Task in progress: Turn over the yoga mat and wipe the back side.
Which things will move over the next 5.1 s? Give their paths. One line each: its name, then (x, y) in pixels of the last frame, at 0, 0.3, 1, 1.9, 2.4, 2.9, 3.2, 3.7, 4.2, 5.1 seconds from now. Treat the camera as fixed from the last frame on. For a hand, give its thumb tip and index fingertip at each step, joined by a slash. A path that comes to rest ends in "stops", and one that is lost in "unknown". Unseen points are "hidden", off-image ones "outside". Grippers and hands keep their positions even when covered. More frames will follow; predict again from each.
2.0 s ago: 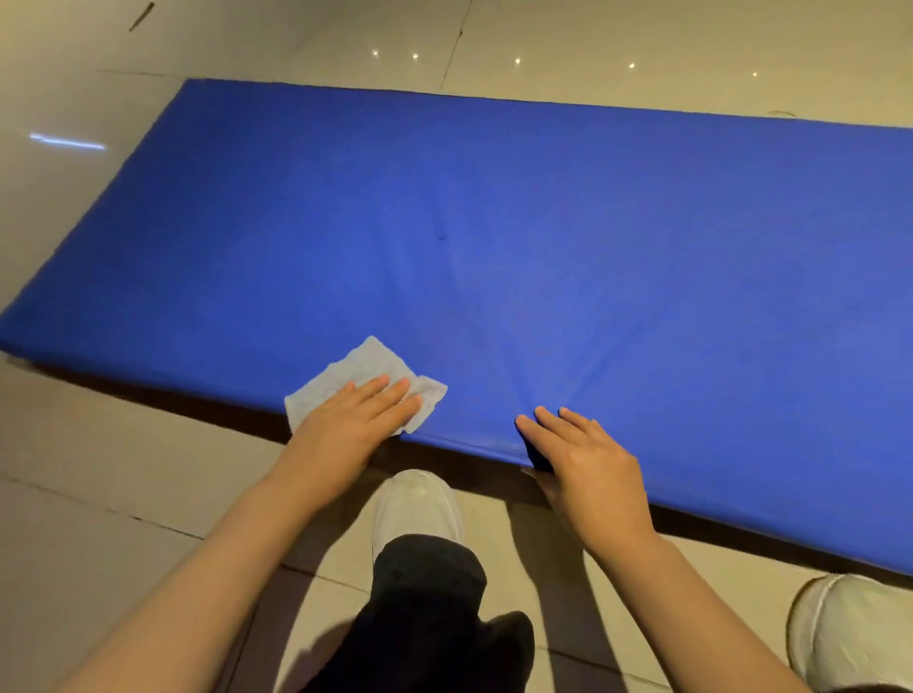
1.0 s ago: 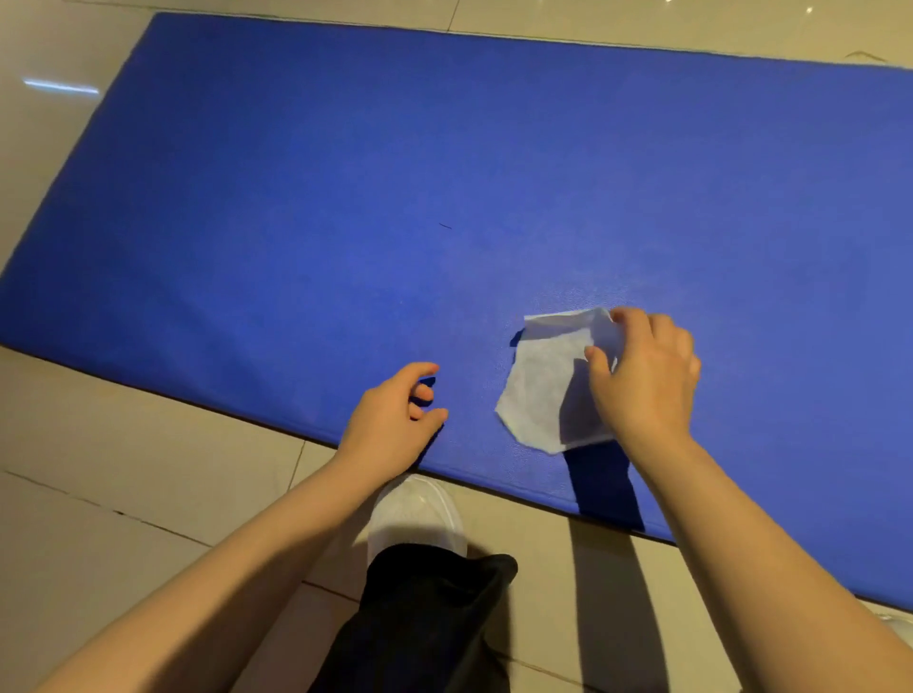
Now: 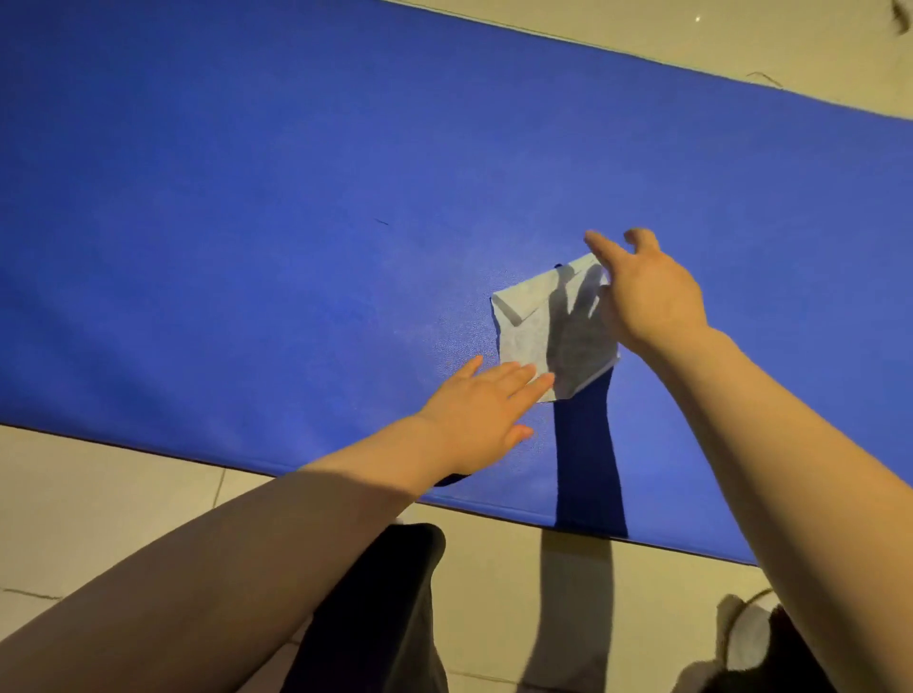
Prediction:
light gray cleaning wipe: (556, 329) (541, 366) (442, 377) (429, 428) (548, 481) (668, 553) (574, 524) (504, 376) (640, 420) (541, 341)
left hand: (526, 421)/(549, 366) (470, 463)/(512, 426) (296, 415)/(276, 365) (313, 429)/(279, 367) (316, 433)/(281, 368) (316, 433)/(280, 367) (317, 434)/(279, 370) (313, 427)/(276, 365) (329, 434)/(304, 384) (393, 410)/(351, 328)
right hand: (613, 281)/(596, 224) (559, 351)/(559, 352) (393, 363)/(412, 321) (386, 436)/(386, 391) (502, 478)/(512, 428) (607, 528)/(605, 475) (523, 526)/(516, 469) (453, 375)/(455, 336) (591, 382)/(622, 354) (485, 324)/(507, 290)

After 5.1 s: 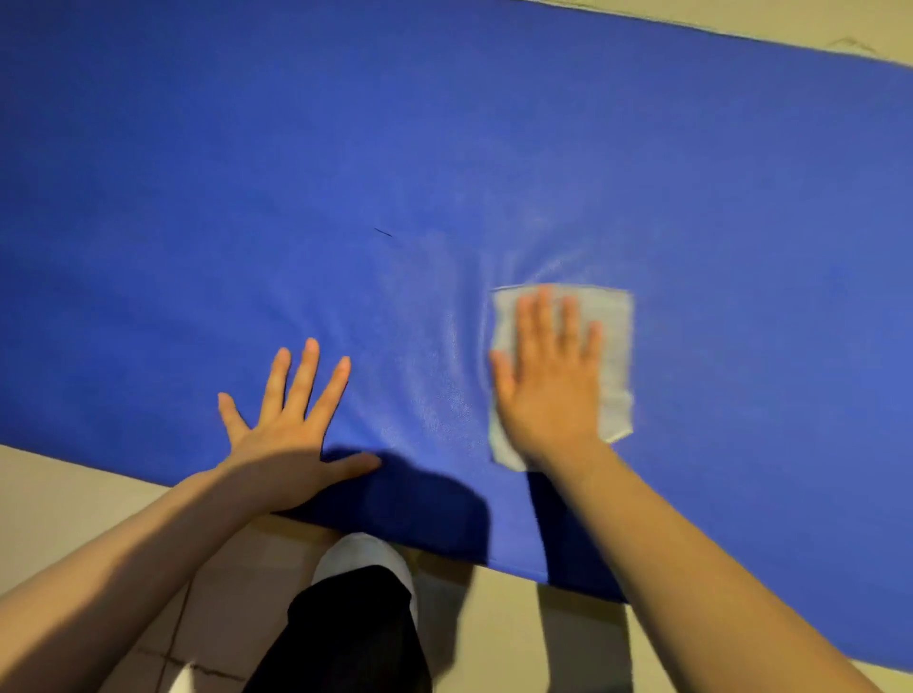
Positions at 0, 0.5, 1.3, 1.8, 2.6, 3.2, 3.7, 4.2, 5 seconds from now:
light gray cleaning wipe: (561, 373) (451, 301) (632, 492) (769, 393) (782, 445) (714, 534) (739, 354) (618, 296) (557, 214)
left hand: (383, 460)/(345, 358) (385, 446)/(351, 358) (381, 447)/(370, 349) (460, 517)/(452, 413) (458, 509)/(451, 404) (467, 515)/(459, 411) (450, 432)/(449, 415) (436, 323)/(419, 293) (453, 297)/(438, 257)
right hand: (496, 353)/(525, 311) (390, 290)/(407, 240) (571, 452)/(610, 411) (718, 357)/(755, 317) (739, 401)/(781, 360) (668, 491)/(710, 456) (724, 317)/(766, 308) (567, 299)/(564, 257) (517, 197)/(511, 164)

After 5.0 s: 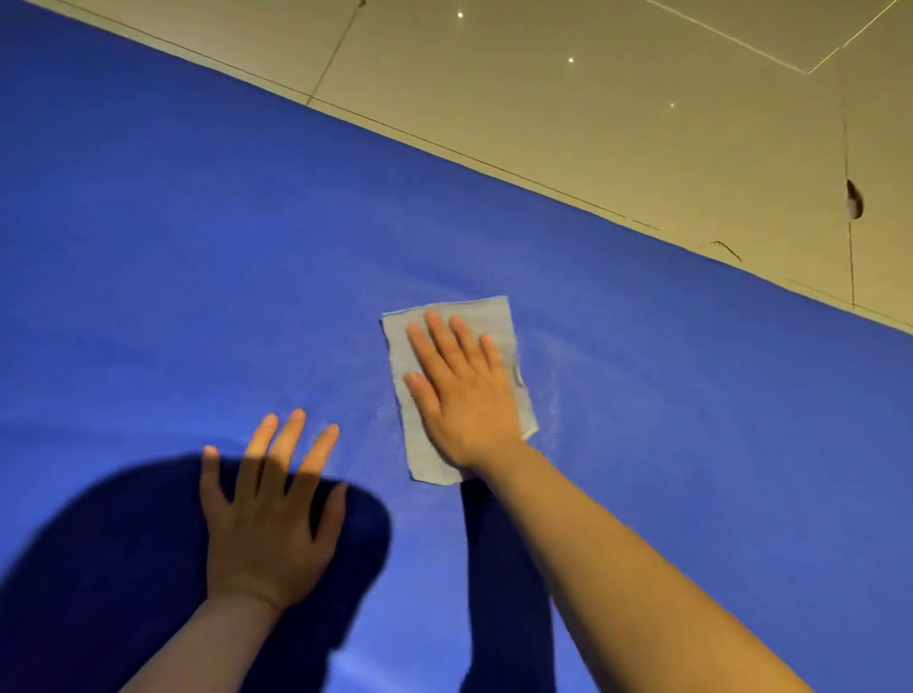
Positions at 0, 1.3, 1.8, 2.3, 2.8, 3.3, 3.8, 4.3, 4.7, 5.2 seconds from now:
light gray cleaning wipe: (456, 389) (537, 486) (655, 438) (469, 331) (481, 292) (567, 259) (487, 222) (584, 355) (583, 465) (634, 423)
left hand: (333, 478)/(323, 425) (330, 480)/(323, 428) (330, 481)/(324, 426) (330, 485)/(324, 429) (330, 484)/(324, 428) (334, 479)/(327, 425) (330, 480)/(327, 427) (333, 483)/(323, 431) (329, 479)/(312, 431) (503, 428)/(487, 385)
right hand: (415, 372)/(416, 324) (486, 448)/(532, 423) (628, 393)/(672, 390) (418, 325)/(434, 284) (431, 270)/(477, 235) (531, 228)/(572, 207) (434, 216)/(458, 171) (545, 322)/(586, 295) (534, 450)/(547, 400) (588, 405)/(603, 356)

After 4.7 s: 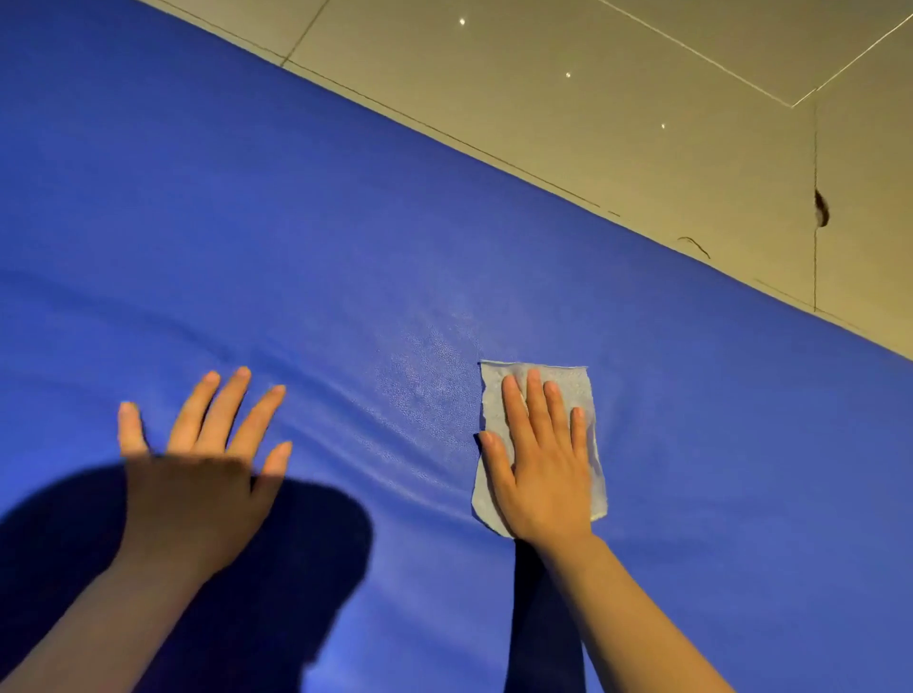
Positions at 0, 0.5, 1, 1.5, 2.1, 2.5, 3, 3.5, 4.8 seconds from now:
light gray cleaning wipe: (538, 447) (592, 408) (644, 341) (620, 279) (693, 326) (481, 298) (656, 436) (647, 521) outside
left hand: (270, 445)/(258, 397) (459, 406)/(447, 364) (460, 407)/(443, 374) (459, 412)/(442, 378) (457, 406)/(442, 373) (457, 395)/(439, 371) (466, 417)/(449, 372) (327, 599)/(356, 516) outside
right hand: (488, 429)/(507, 382) (547, 387)/(566, 341) (613, 309)/(644, 285) (598, 244)/(649, 240) (668, 296)/(701, 280) (434, 292)/(449, 245) (635, 398)/(679, 385) (612, 486)/(640, 446) outside/(363, 663)

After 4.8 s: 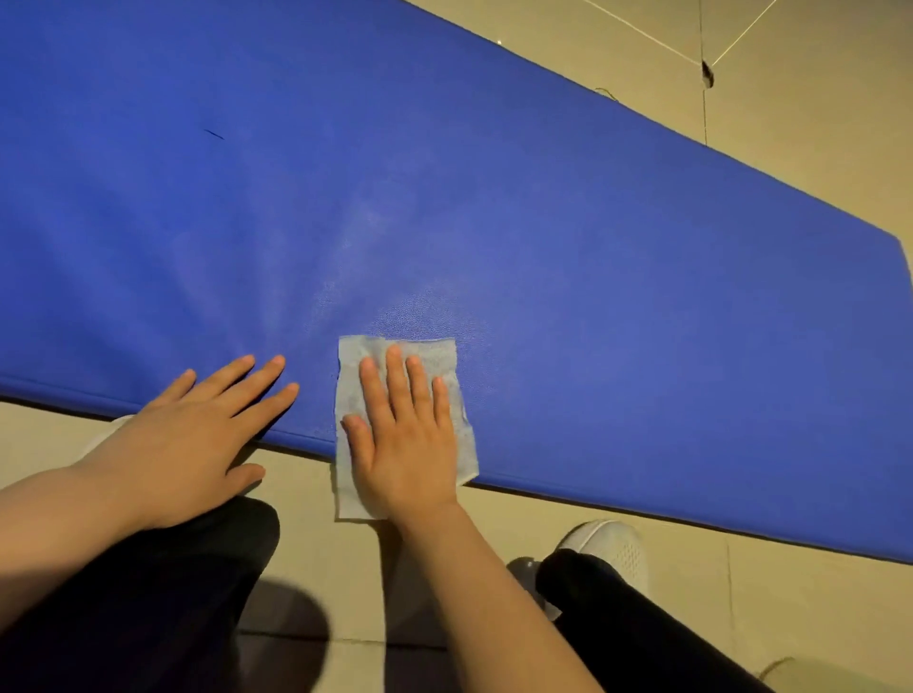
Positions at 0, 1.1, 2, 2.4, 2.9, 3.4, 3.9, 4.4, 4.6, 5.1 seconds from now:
light gray cleaning wipe: (402, 426) (586, 405) (428, 370) (246, 363) (232, 362) (305, 376) (420, 305) (271, 261) (403, 254) (273, 321)
left hand: (274, 484)/(303, 374) (292, 385)/(271, 398) (188, 397)/(194, 341) (141, 369)/(127, 280) (140, 311)/(152, 324) (189, 391)/(206, 348) (118, 356)/(83, 289) (129, 398)/(129, 339) (115, 393)/(119, 326) (78, 370)/(84, 327)
right hand: (355, 408)/(376, 361) (569, 370)/(603, 353) (376, 345)/(422, 316) (197, 329)/(188, 301) (258, 361)/(249, 346) (288, 329)/(291, 323) (369, 296)/(412, 264) (229, 277)/(236, 238) (365, 254)/(390, 221) (233, 333)/(257, 296)

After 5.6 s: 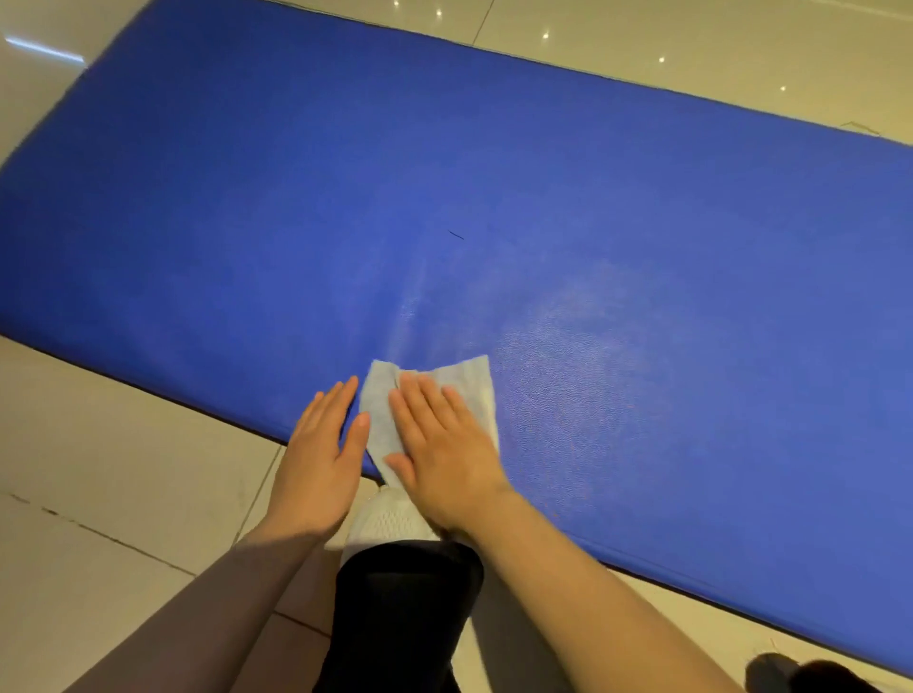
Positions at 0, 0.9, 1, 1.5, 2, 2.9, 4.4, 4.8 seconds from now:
light gray cleaning wipe: (431, 426) (569, 462) (547, 425) (622, 403) (567, 415) (793, 507) (713, 327) (461, 263)
left hand: (362, 412)/(350, 372) (392, 445)/(380, 394) (392, 444)/(380, 394) (398, 441)/(381, 399) (394, 444)/(384, 401) (474, 464)/(460, 439) (449, 355)/(440, 318) (431, 340)/(417, 322)
right hand: (401, 447)/(418, 408) (512, 484)/(508, 439) (494, 441)/(488, 398) (577, 379)/(614, 345) (525, 413)/(547, 374) (761, 475)/(807, 457) (681, 295)/(725, 288) (437, 274)/(429, 231)

